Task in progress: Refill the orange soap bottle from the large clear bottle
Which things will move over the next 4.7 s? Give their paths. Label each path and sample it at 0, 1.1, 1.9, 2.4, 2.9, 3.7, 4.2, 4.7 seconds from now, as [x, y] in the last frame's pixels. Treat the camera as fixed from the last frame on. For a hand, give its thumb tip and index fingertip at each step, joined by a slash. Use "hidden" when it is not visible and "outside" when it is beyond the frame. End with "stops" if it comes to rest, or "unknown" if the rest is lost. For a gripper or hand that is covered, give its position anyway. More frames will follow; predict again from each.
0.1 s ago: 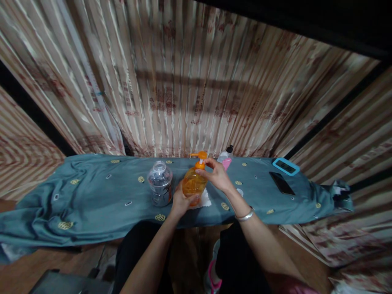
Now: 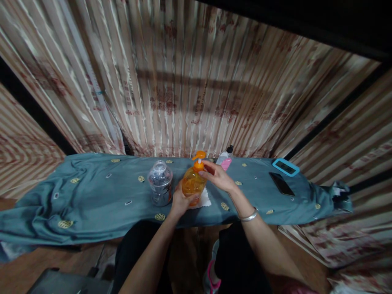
orange pump with dip tube: [199, 163] [199, 164] [212, 144] [276, 126] [265, 187] [257, 203] [259, 208] [259, 208]
left hand: [197, 194]/[188, 180] [197, 195]/[188, 181] [198, 195]/[188, 180] [197, 194]/[188, 180] [198, 193]/[188, 180] [196, 199]/[183, 180] [166, 196]/[141, 179] [171, 190]/[153, 174]
right hand: [197, 172]/[195, 165] [197, 167]/[198, 161] [211, 144]/[213, 141] [274, 126]/[274, 111] [256, 180]/[260, 181] [246, 189]/[250, 186] [211, 207]/[216, 194] [193, 193]/[195, 187]

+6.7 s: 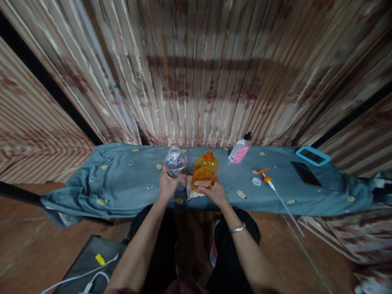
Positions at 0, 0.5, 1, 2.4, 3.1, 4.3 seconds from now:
large clear plastic bottle: [176, 166] [168, 178] [227, 222] [246, 198] [251, 201] [248, 202]
left hand: [184, 175]/[173, 164] [182, 194]/[166, 177] [252, 278]/[234, 223] [207, 180]/[197, 165] stops
right hand: [201, 184]/[204, 176] [212, 195]/[220, 180] [248, 241]/[228, 232] [264, 210]/[258, 206] [272, 229]/[269, 218] [260, 238]/[270, 222]

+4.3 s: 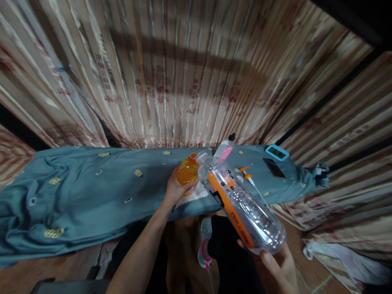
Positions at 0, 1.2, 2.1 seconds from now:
large clear plastic bottle: [241, 204] [246, 207] [248, 210]
right hand: [262, 244]/[263, 222] [264, 251]/[269, 223] [264, 252]/[273, 223]

